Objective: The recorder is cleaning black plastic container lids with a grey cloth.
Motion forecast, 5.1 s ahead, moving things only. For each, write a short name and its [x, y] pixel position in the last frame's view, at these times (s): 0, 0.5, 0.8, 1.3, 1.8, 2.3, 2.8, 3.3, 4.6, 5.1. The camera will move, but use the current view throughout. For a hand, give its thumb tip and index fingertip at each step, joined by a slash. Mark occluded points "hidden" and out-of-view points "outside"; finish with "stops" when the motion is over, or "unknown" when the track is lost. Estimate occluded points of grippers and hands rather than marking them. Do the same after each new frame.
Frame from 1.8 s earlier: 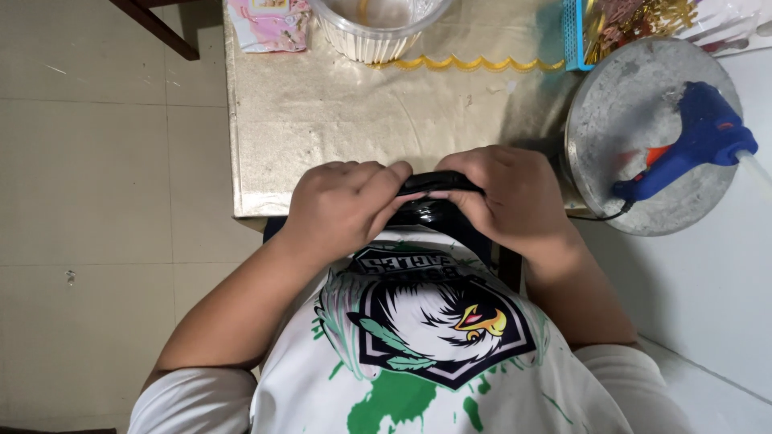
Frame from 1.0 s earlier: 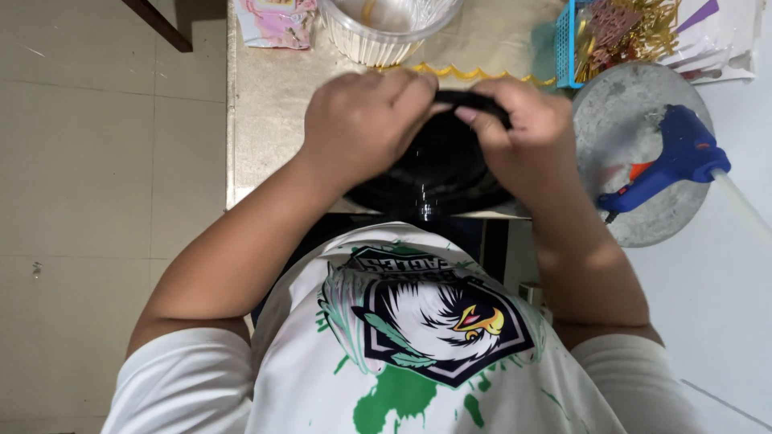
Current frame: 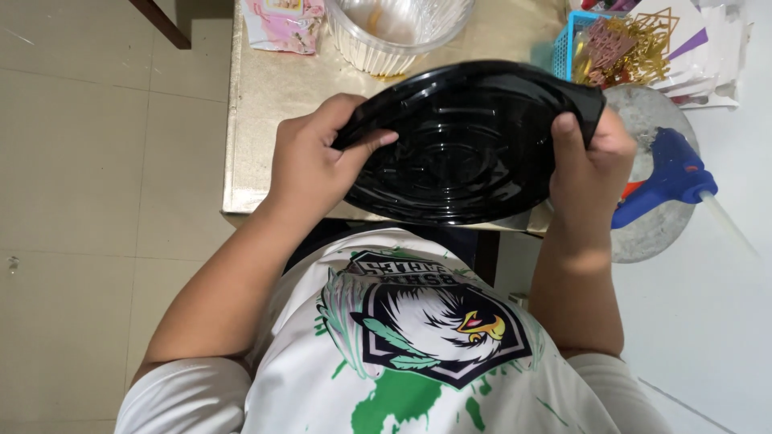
stacked black plastic lids: [458, 145] [458, 165] [456, 172] [444, 184] [442, 185] [442, 189] [439, 189] [437, 195] [435, 192] [433, 188]
left hand: [391, 137]/[374, 113] [371, 167]/[364, 137] [368, 174]/[372, 148] [362, 181]/[376, 161] [366, 184]/[377, 160] [367, 188]/[384, 164] [358, 188]/[381, 162] [391, 204]/[422, 172] [398, 190]/[422, 159] [408, 182]/[421, 155]
right hand: [562, 116]/[556, 117] [574, 163]/[585, 140] [543, 175]/[564, 131] [521, 188]/[520, 152] [519, 194]/[517, 155] [518, 194]/[518, 162] [518, 196]/[511, 166] [489, 199]/[483, 176] [473, 182]/[473, 163] [463, 180]/[465, 152]

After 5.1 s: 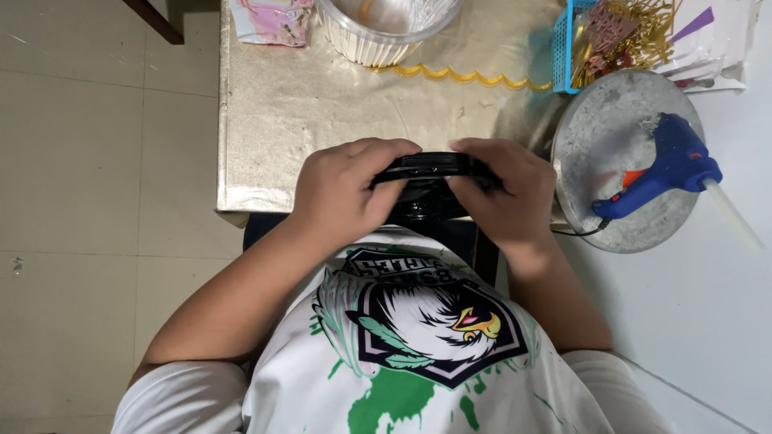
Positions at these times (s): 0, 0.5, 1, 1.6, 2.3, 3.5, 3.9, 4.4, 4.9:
stacked black plastic lids: [428, 183] [432, 194] [432, 189] [430, 184] [405, 173] [401, 176] [418, 183] [432, 186] [428, 179]
left hand: [402, 178]/[414, 150] [406, 189]/[419, 158] [423, 203]/[414, 167] [397, 189]/[388, 158] [364, 132]/[368, 125] [386, 146]/[386, 139] [397, 171]/[393, 147] [400, 178]/[391, 158] [395, 171]/[384, 141]
right hand: [458, 174]/[460, 145] [455, 177]/[457, 156] [447, 188]/[468, 162] [477, 180]/[487, 152] [479, 174]/[478, 157] [456, 168]/[460, 153] [474, 178]/[504, 171] [477, 190]/[497, 163] [483, 170]/[489, 152]

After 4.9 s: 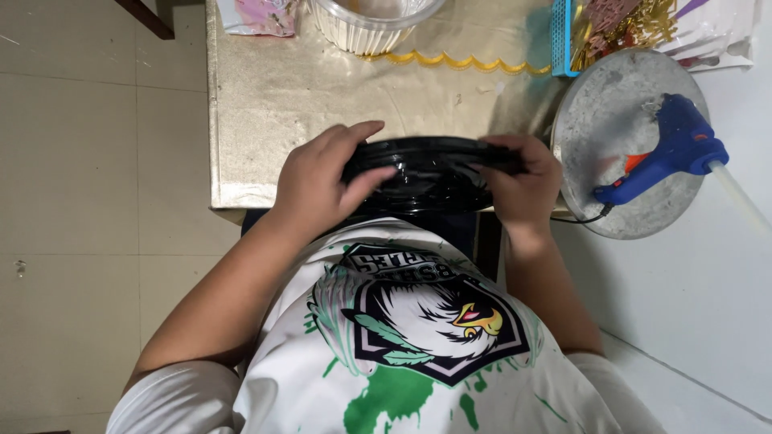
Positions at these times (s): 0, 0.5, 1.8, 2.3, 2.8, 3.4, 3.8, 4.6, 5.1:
stacked black plastic lids: [425, 175] [422, 172] [428, 190] [434, 196] [443, 197] [446, 200] [449, 200] [435, 204] [446, 190]
left hand: [388, 170]/[375, 139] [369, 171]/[372, 145] [401, 192]/[418, 175] [409, 193]/[432, 169] [405, 201]/[414, 173] [398, 209]/[406, 178] [404, 208]/[405, 179] [398, 211]/[412, 182] [366, 190]/[383, 167]
right hand: [484, 163]/[490, 144] [466, 162]/[468, 138] [448, 189]/[442, 171] [442, 199]/[445, 173] [466, 194]/[472, 178] [485, 199]/[482, 184] [471, 203]/[482, 177] [455, 211]/[463, 188] [487, 192]/[492, 172]

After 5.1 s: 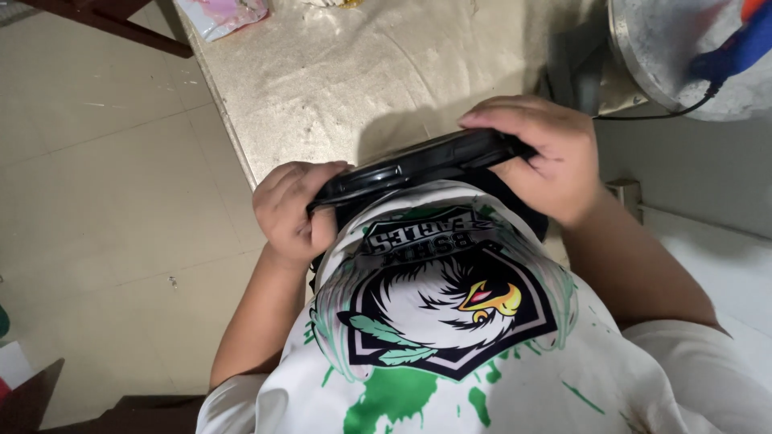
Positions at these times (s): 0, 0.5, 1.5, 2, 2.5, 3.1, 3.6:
stacked black plastic lids: [417, 166] [410, 174] [420, 166] [426, 149] [429, 143] [432, 145] [425, 128]
left hand: [327, 196]/[335, 167] [327, 186]/[331, 164] [353, 187]/[360, 151] [331, 172]/[338, 145] [361, 149]/[341, 118] [351, 139]/[333, 114] [316, 147]/[307, 137]
right hand: [475, 149]/[475, 123] [461, 150]/[464, 133] [459, 159]/[458, 129] [507, 109]/[502, 90] [503, 99]/[498, 81] [484, 117]/[490, 84] [511, 103]/[521, 70]

